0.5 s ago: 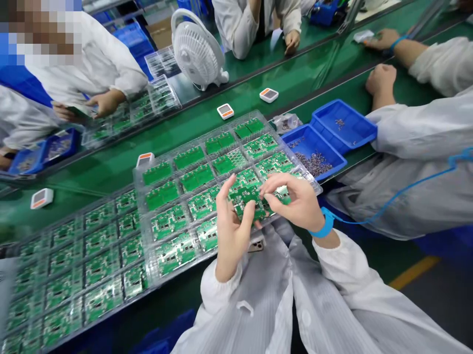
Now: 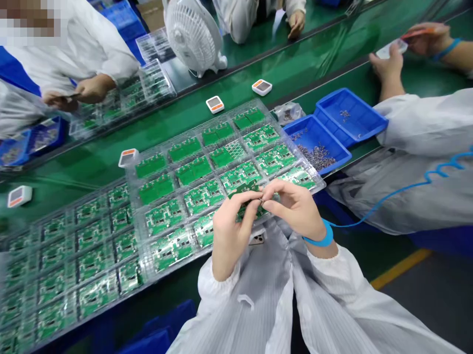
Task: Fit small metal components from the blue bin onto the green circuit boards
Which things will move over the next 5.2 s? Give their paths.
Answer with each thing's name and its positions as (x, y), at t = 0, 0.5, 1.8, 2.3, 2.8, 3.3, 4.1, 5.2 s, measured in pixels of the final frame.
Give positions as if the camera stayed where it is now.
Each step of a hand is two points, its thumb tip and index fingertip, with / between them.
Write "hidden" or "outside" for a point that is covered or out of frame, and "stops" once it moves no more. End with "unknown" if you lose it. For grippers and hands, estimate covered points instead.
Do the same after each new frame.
green circuit board: (248, 201) (233, 206) (244, 206) (238, 207) (242, 205) (246, 208) stops
small metal component: (262, 199) (245, 206) (248, 196) hidden hidden hidden hidden hidden
left hand: (256, 201)/(260, 195) (240, 207)/(245, 203) (238, 211)/(245, 193) (240, 211)/(238, 191) (244, 209)/(243, 192) (243, 211)/(244, 192) (245, 215)/(249, 196) (248, 215)/(251, 198)
right hand: (260, 203)/(262, 202) (244, 209)/(248, 210) (245, 196)/(251, 202) (245, 199)/(242, 199) (249, 198)/(243, 194) (344, 122)/(339, 122) unknown

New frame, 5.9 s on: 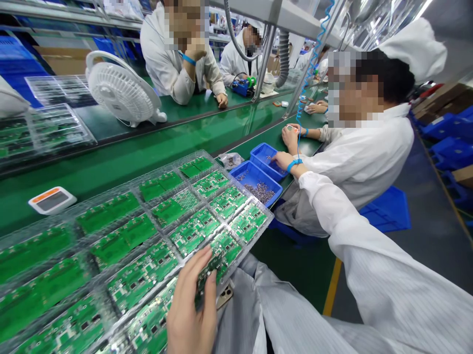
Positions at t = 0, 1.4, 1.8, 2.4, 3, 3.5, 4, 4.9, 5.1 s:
green circuit board: (211, 265) (205, 273) (183, 275) (174, 292) (178, 280) (181, 279) (183, 276) (189, 192) (187, 195)
small metal component: hidden hidden hidden (193, 278) (194, 262) (192, 254) (191, 254) hidden hidden
left hand: (211, 273)/(212, 252) (206, 273)/(194, 250) (190, 276)/(196, 266) (187, 282)/(190, 281) (184, 274)/(180, 265) (190, 272)/(169, 261) (196, 272)/(178, 256) (198, 280)/(182, 258) (198, 284)/(185, 263)
right hand: (267, 153)/(269, 148) (257, 155)/(261, 152) (210, 254)/(224, 245) (192, 286)/(197, 284) (193, 262)/(203, 266) (194, 258)/(202, 259) (192, 257)/(201, 260) (185, 188)/(193, 186) (183, 189)/(188, 186)

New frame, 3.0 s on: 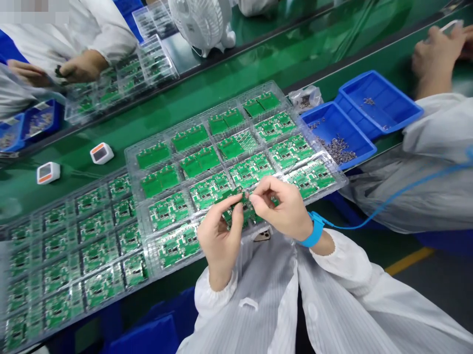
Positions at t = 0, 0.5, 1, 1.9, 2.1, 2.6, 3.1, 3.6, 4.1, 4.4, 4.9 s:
green circuit board: (234, 205) (237, 205) (239, 204) (252, 131) (248, 135) (241, 142) (242, 142) stops
green circuit board: (230, 148) (230, 148) (230, 148) (230, 148) (230, 148) (230, 148) (227, 148) (222, 145) (214, 196) (231, 202) (236, 207)
left hand: (239, 203)/(237, 195) (244, 203)/(229, 187) (249, 206)/(236, 186) (250, 212)/(240, 189) (250, 215)/(242, 193) (249, 219)/(243, 197) (248, 219)/(242, 198) (238, 215)/(230, 194) (223, 207)/(221, 193) (233, 206)/(222, 228) (237, 208)/(225, 229)
right hand: (248, 197)/(256, 203) (248, 194)/(256, 197) (247, 192)/(255, 197) (248, 125)/(256, 126) (245, 128)/(251, 126) (239, 147)/(238, 146) (232, 148)/(234, 149) (226, 154)/(223, 154) (233, 209)/(219, 204) (306, 136)/(297, 134) (340, 134)/(335, 133)

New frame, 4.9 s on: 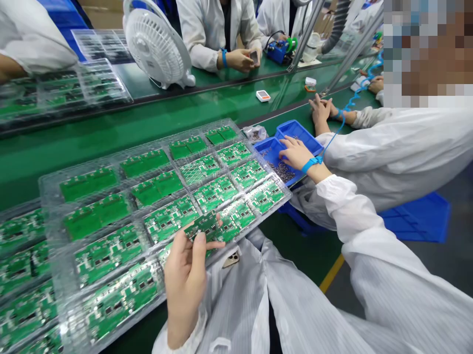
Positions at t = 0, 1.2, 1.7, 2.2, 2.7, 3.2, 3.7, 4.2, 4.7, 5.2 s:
green circuit board: (202, 229) (204, 223) (203, 226) (202, 225) (203, 225) (208, 227) (216, 226) (219, 229) (224, 228) (225, 230)
small metal component: hidden (219, 222) (218, 226) (216, 225) (215, 227) (223, 229) (228, 215) stops
left hand: (204, 230)/(191, 257) (218, 227)/(215, 223) (216, 228)/(217, 227) (216, 229)/(216, 227) (215, 228)/(216, 232) (219, 233)/(222, 233) (217, 235)/(201, 208) (218, 239)/(214, 213) (217, 240)/(223, 214) (217, 241)/(223, 217)
right hand: (283, 159)/(280, 158) (223, 226)/(224, 230) (220, 227)/(222, 230) (220, 230)/(215, 228) (217, 233)/(216, 231) (220, 238)/(235, 241) (225, 218)/(233, 227) (223, 218)/(237, 225) (222, 221)/(234, 227) (219, 223)/(233, 228)

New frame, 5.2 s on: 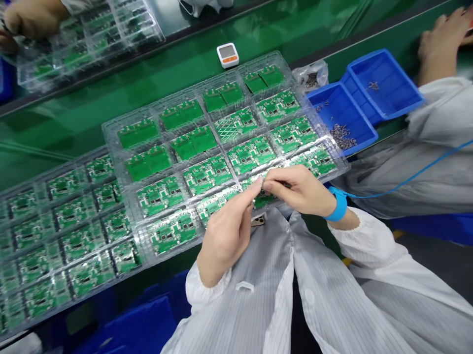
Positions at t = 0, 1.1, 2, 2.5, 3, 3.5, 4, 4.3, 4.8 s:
green circuit board: (262, 197) (262, 194) (254, 194) (252, 192) (246, 195) (208, 193) (211, 198) (216, 195) (219, 196)
left hand: (251, 206)/(263, 182) (259, 205)/(248, 178) (255, 199)/(241, 170) (254, 200)/(238, 170) (254, 188)/(254, 178) (211, 189)/(209, 178) (215, 193)/(213, 180) (218, 193)/(215, 179) (223, 192)/(222, 179)
right hand: (256, 188)/(269, 196) (272, 189)/(267, 182) (366, 109)/(374, 101) (369, 102)/(378, 95) (285, 161)/(291, 165) (277, 170)/(279, 172) (262, 194)/(268, 197) (261, 190)/(264, 194) (256, 194)/(257, 197)

